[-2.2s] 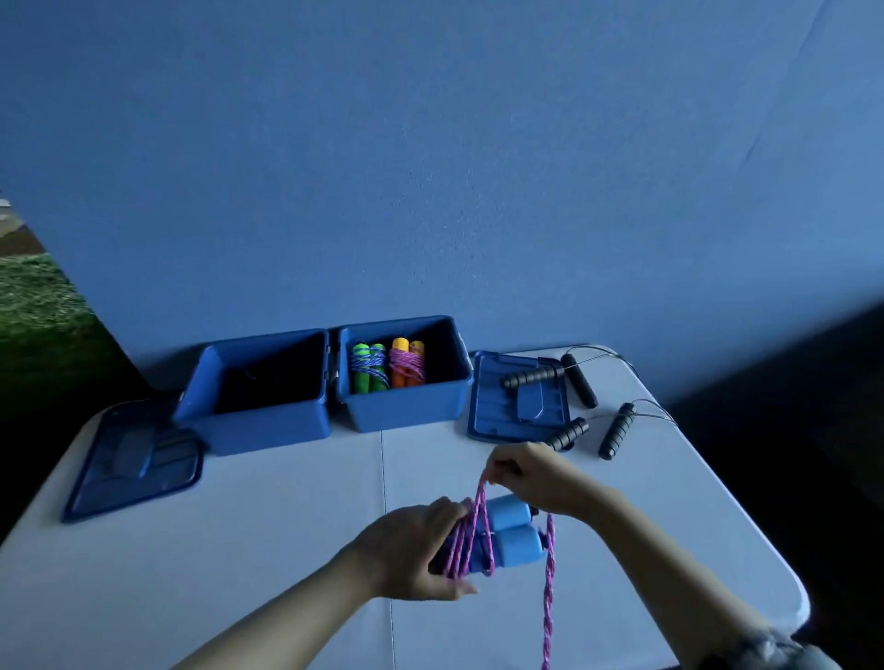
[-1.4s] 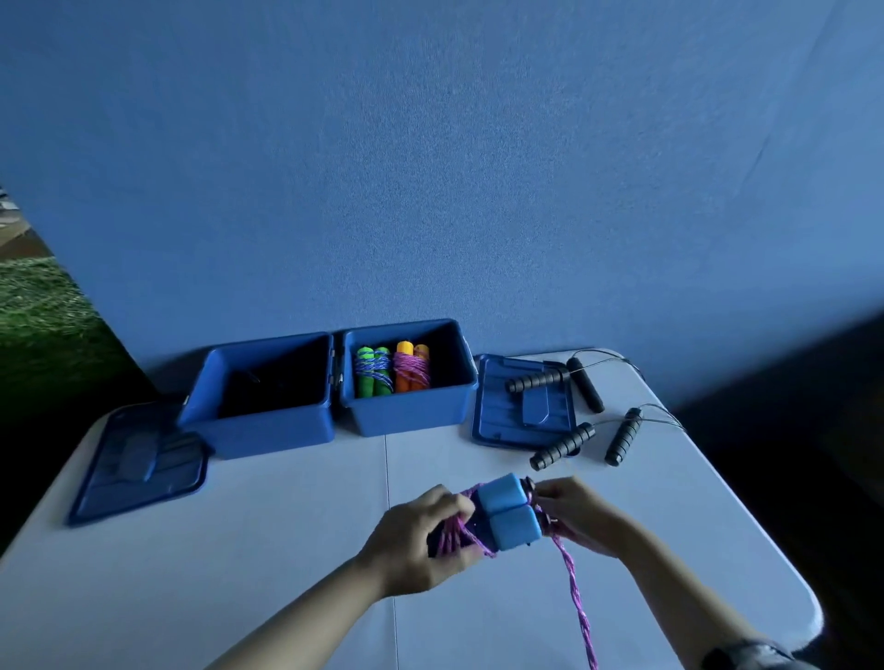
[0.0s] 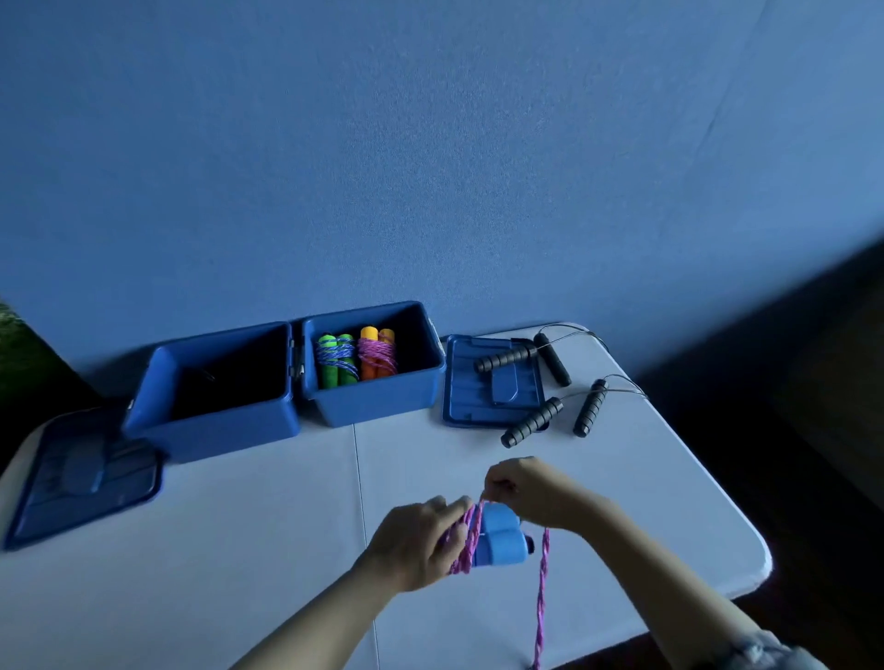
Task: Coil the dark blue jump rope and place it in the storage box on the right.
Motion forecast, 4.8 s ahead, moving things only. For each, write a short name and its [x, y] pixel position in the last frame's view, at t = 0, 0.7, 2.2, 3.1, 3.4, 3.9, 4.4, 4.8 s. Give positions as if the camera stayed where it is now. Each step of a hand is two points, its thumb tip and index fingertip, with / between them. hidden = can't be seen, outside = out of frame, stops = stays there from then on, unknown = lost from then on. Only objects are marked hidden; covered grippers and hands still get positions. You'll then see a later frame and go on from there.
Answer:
blue-handled jump rope with pink cord: [470, 539] [464, 491] [483, 571] [418, 489] [443, 525] [464, 552] [473, 555] [478, 555]
left hand: [468, 524]/[473, 490] [470, 482]/[467, 461] [493, 574]/[496, 522] [422, 490]/[408, 465] [451, 528]/[442, 486] [492, 544]/[471, 505] [492, 537]/[473, 511] [497, 546]/[498, 514]
right hand: [487, 489]/[489, 499] [498, 512]/[494, 530] [508, 522]/[502, 521] [479, 540]/[474, 543] [479, 512]/[475, 518] [485, 521]/[477, 509] [484, 513]/[480, 517] [494, 518]/[493, 524]

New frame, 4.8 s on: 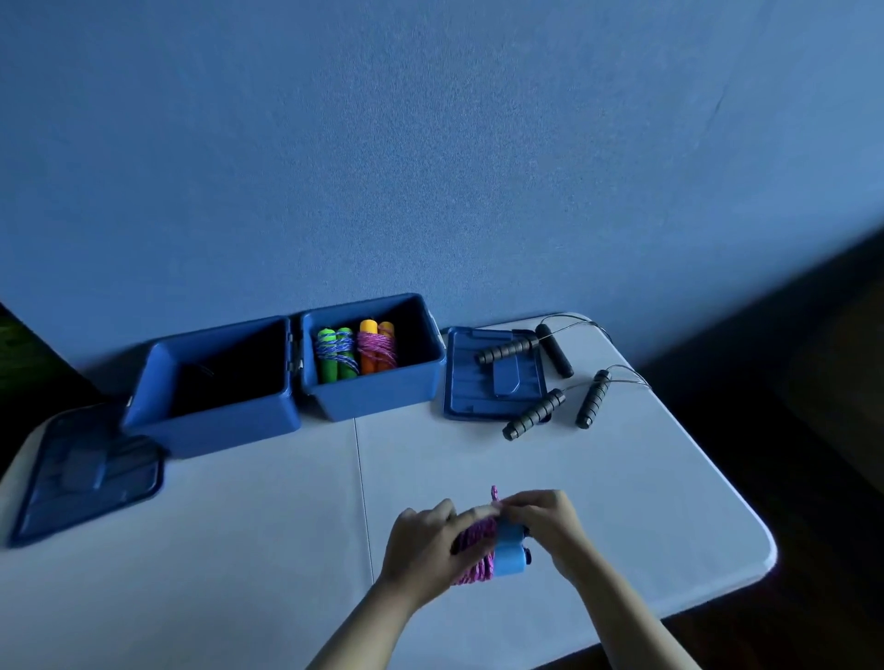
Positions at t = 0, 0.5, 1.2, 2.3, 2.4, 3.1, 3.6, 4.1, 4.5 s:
blue-handled jump rope with pink cord: [479, 550] [470, 547] [472, 546] [466, 548] [460, 543] [472, 511] [473, 519] [476, 464] [449, 373]
left hand: [498, 540]/[499, 508] [475, 525]/[472, 488] [481, 518]/[478, 481] [480, 524]/[469, 495] [477, 515]/[465, 489] [473, 476]/[473, 461] [464, 471]/[463, 459] [471, 428]/[466, 420] [406, 376]/[399, 356]
right hand: [495, 512]/[494, 518] [502, 503]/[503, 514] [500, 497]/[494, 507] [497, 510]/[498, 508] [493, 505]/[489, 504] [477, 495]/[496, 450] [467, 547]/[497, 440] [482, 470]/[500, 398] [449, 371]/[477, 311]

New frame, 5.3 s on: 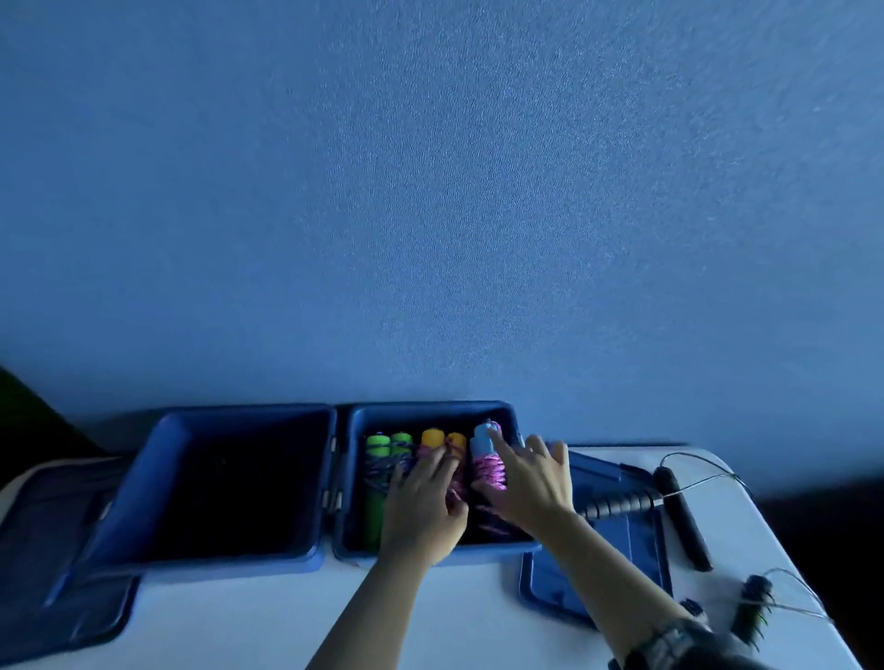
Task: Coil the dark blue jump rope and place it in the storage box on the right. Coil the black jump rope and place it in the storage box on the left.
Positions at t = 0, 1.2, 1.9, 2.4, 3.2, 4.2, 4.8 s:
black jump rope: [721, 616] [721, 616] [719, 642] outside outside outside [581, 524]
left hand: [460, 495]/[454, 449] [604, 623]/[581, 559] outside/[649, 631] outside outside outside [618, 552]/[632, 523]
right hand: [475, 482]/[493, 428] [681, 596]/[676, 556] outside outside outside outside [672, 615]/[654, 634]

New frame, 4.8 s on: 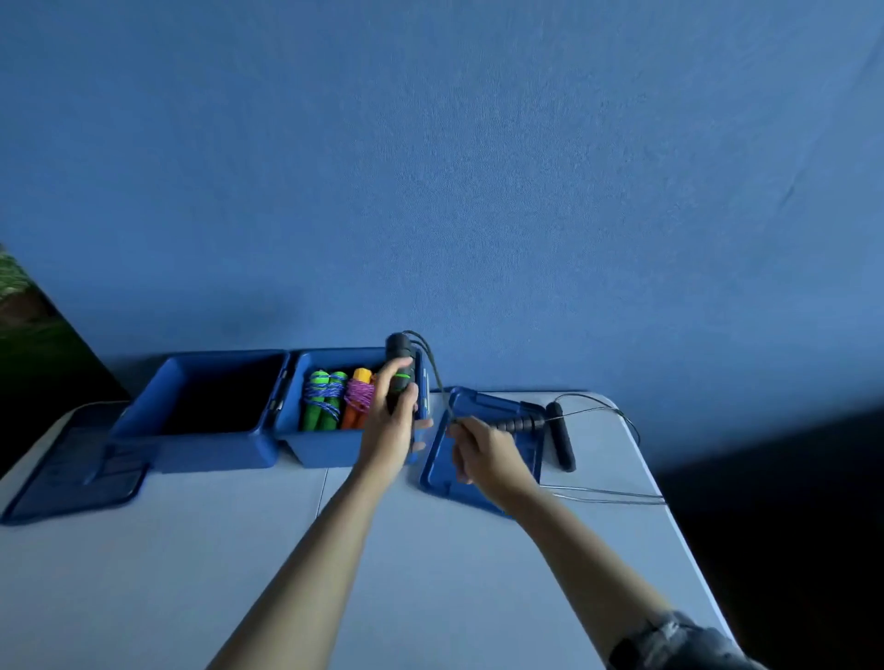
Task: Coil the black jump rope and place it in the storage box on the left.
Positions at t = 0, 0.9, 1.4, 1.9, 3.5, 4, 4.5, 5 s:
black jump rope: [399, 374] [295, 393] [443, 518] [452, 485] [449, 553] [396, 442] [345, 450] [429, 562]
left hand: [413, 383]/[416, 361] [315, 395]/[324, 375] unknown
right hand: [458, 432]/[447, 443] [481, 499]/[496, 504] [504, 413]/[506, 427] [491, 487]/[484, 517] [479, 490]/[486, 498] [456, 511]/[446, 517] [413, 541]/[423, 566] [447, 487]/[445, 515]

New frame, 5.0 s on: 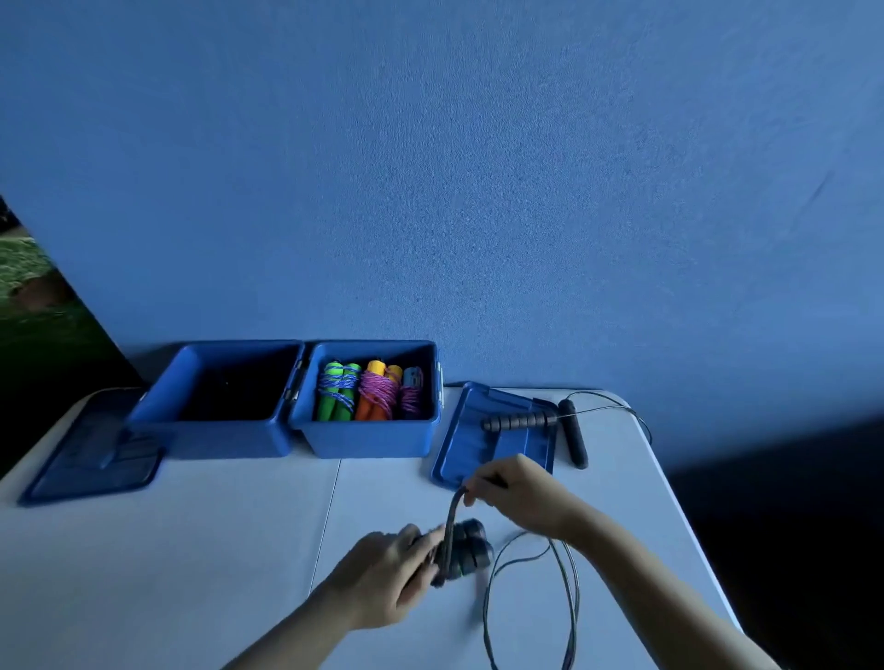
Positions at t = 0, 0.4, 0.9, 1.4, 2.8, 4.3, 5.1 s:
black jump rope: [449, 554] [460, 559] [432, 476] [400, 436] [447, 516] [440, 567] [446, 549]
left hand: [432, 566]/[445, 530] [470, 614]/[468, 518] [441, 497]/[427, 461] [415, 455]/[387, 430] [451, 536]/[442, 482] [437, 600]/[454, 542] [459, 574]/[454, 517]
right hand: [468, 480]/[466, 508] [490, 493]/[488, 513] [466, 525]/[456, 540] [448, 533]/[443, 538] [493, 505]/[476, 521] [476, 501]/[474, 520] [482, 537]/[469, 540]

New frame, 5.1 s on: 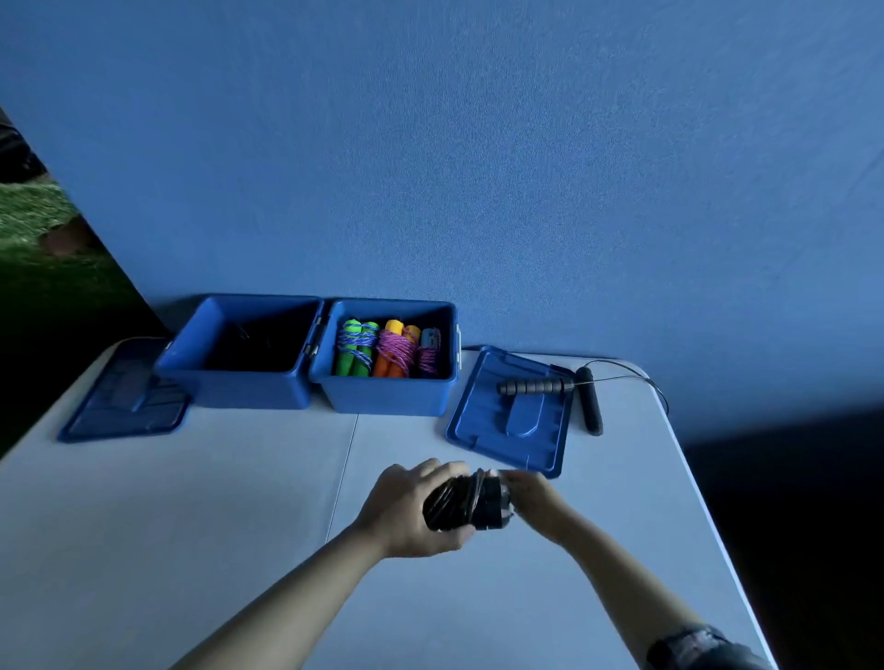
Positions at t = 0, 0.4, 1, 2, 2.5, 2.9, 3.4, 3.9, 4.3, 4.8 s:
black jump rope: [460, 501] [430, 428] [428, 464] [465, 513] [467, 507] [462, 502] [458, 475] [453, 476] [455, 483] [468, 457]
left hand: [472, 525]/[469, 472] [444, 438]/[426, 400] [435, 479]/[425, 439] [494, 544]/[476, 488] [481, 532]/[472, 485] [479, 528]/[488, 479] [486, 477]/[469, 441] [472, 469]/[450, 458] [477, 477]/[453, 464] [465, 448]/[469, 418]
right hand: [494, 492]/[482, 495] [467, 498]/[464, 512] [480, 508]/[484, 508] [484, 488]/[482, 479] [477, 466]/[478, 468] [498, 450]/[485, 448] [496, 448]/[488, 462] [497, 482]/[482, 480] [478, 454]/[478, 458] [500, 444]/[488, 447]

